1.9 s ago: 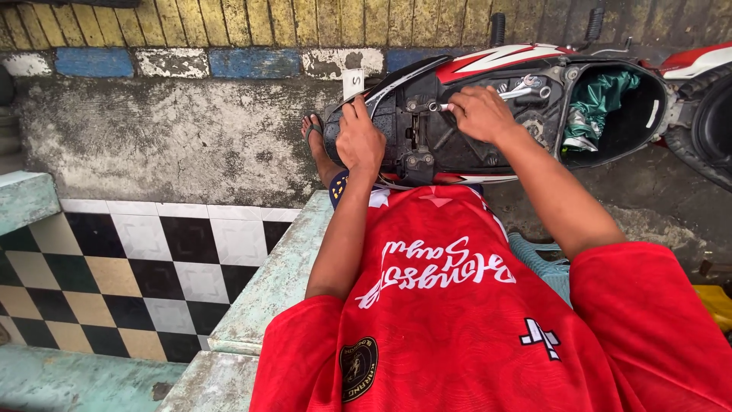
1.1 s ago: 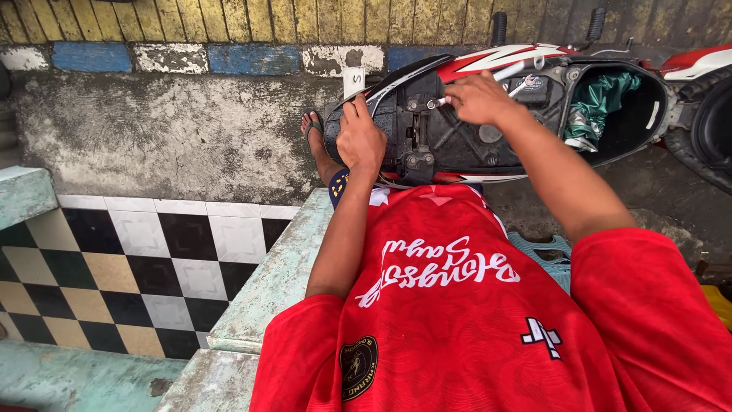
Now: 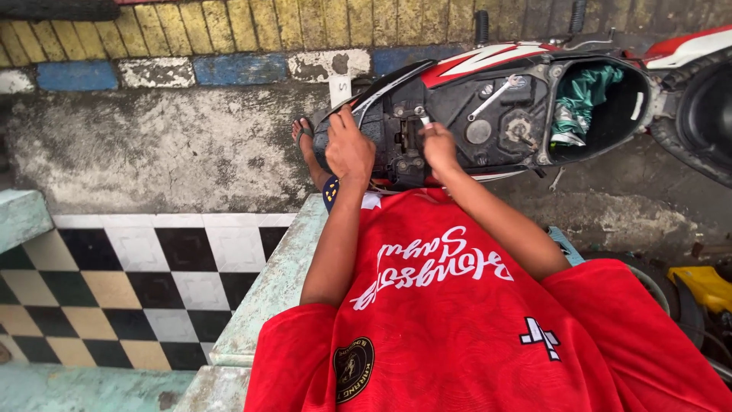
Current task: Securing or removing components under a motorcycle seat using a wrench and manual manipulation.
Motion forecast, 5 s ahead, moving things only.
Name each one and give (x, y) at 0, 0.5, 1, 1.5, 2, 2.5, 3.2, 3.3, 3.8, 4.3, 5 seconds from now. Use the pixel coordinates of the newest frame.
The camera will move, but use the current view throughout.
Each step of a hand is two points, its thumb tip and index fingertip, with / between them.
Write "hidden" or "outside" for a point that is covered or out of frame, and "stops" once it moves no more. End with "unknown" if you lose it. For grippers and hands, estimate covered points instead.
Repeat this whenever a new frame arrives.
long silver double-ring wrench: (440, 149) (456, 113) (454, 104) (453, 118) (459, 134) (445, 128) (451, 184) (462, 169) (445, 130) (451, 176) (446, 126)
right hand: (429, 127)/(419, 134) (417, 115)/(425, 119) (411, 108)/(419, 114) (413, 105)/(420, 118) (418, 154)/(429, 152) (407, 164)/(418, 157) (419, 161)/(423, 175) (422, 160)/(431, 167) (408, 166)/(421, 159) (406, 165)/(415, 168) (406, 167)/(416, 160)

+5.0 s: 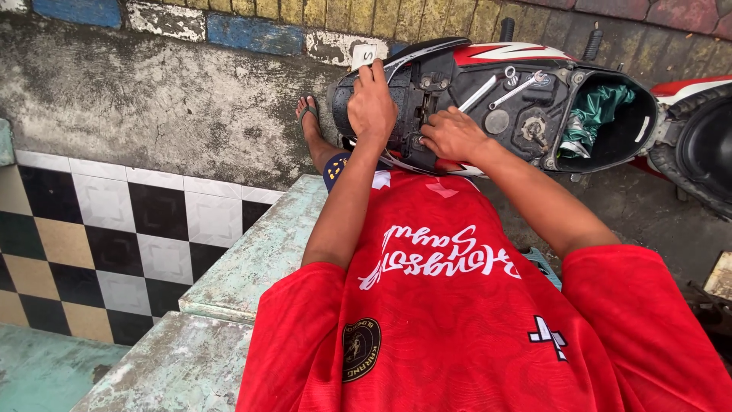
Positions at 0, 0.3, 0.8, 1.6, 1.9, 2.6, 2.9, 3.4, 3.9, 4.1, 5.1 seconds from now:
long silver double-ring wrench: (468, 105) (458, 100) (478, 141) (467, 126) (467, 150) (453, 97) (466, 132) (470, 138) (449, 91) (455, 97) (450, 93)
right hand: (420, 141)/(431, 136) (417, 142)/(427, 137) (431, 140)/(438, 138) (419, 140)/(422, 135) (426, 138)/(431, 137) (420, 137)/(421, 137) (419, 140)/(423, 133) (425, 139)/(432, 136) (420, 137)/(419, 140) stops

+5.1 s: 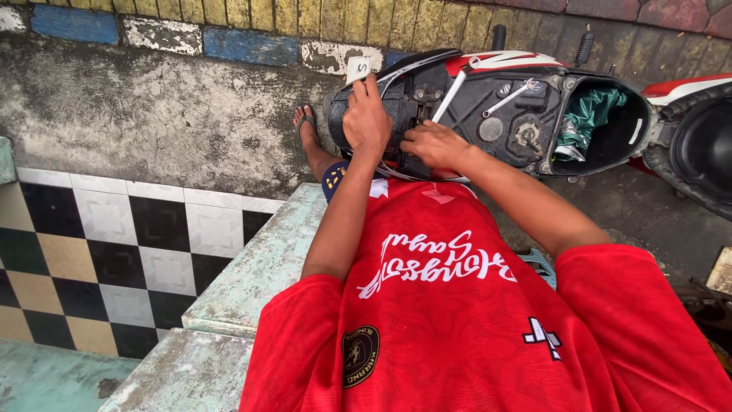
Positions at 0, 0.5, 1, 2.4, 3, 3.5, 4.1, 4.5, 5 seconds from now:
long silver double-ring wrench: (444, 105) (462, 139) (463, 130) (458, 122) (455, 118) (440, 107) (466, 134) (441, 104) (462, 147)
right hand: (414, 149)/(412, 151) (415, 149)/(418, 146) (419, 149)/(424, 147) (413, 151)/(418, 148) (413, 147)/(417, 146) (415, 149)/(412, 150) (421, 147)/(427, 145) (420, 148)/(412, 150) (415, 148)/(421, 148)

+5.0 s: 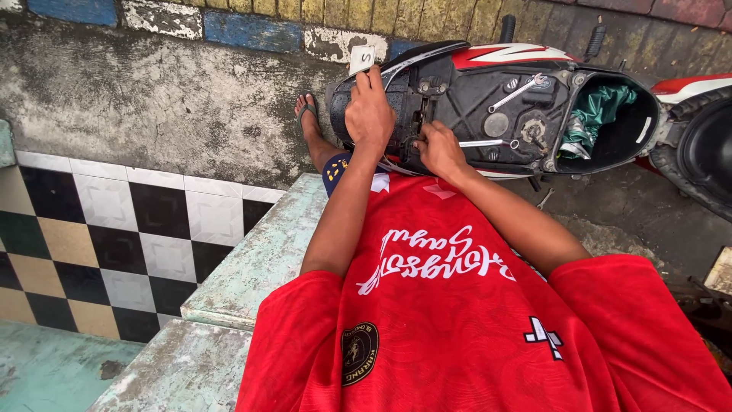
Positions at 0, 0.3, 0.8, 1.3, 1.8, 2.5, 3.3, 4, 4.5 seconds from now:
long silver double-ring wrench: (467, 143) (463, 154) (463, 154) (449, 175) (470, 173) (485, 120) (477, 115) (504, 119) (529, 165)
right hand: (418, 143)/(425, 143) (417, 143)/(423, 142) (445, 153)/(452, 157) (438, 165)/(442, 173) (459, 164)/(458, 169) (461, 138)/(466, 135) (457, 134)/(458, 132) (476, 126)/(479, 124) (516, 155)/(514, 153)

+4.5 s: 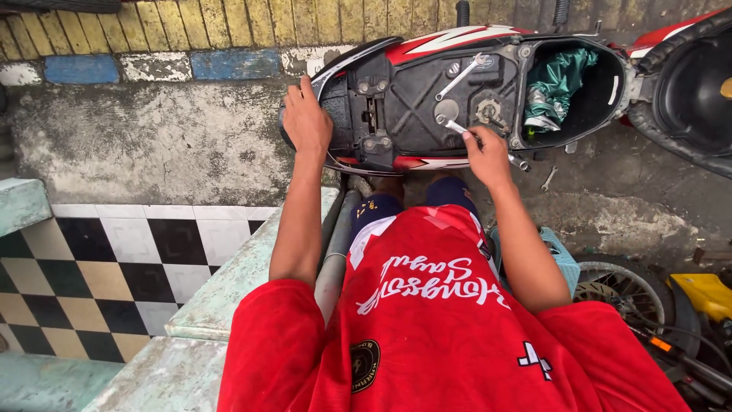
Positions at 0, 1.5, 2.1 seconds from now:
long silver double-ring wrench: (483, 142) (544, 186) (523, 197)
left hand: (316, 114)/(304, 79) (321, 125)/(288, 115) (432, 85)/(424, 72)
right hand: (466, 135)/(466, 132) (522, 178)/(526, 173) (514, 186)/(515, 180)

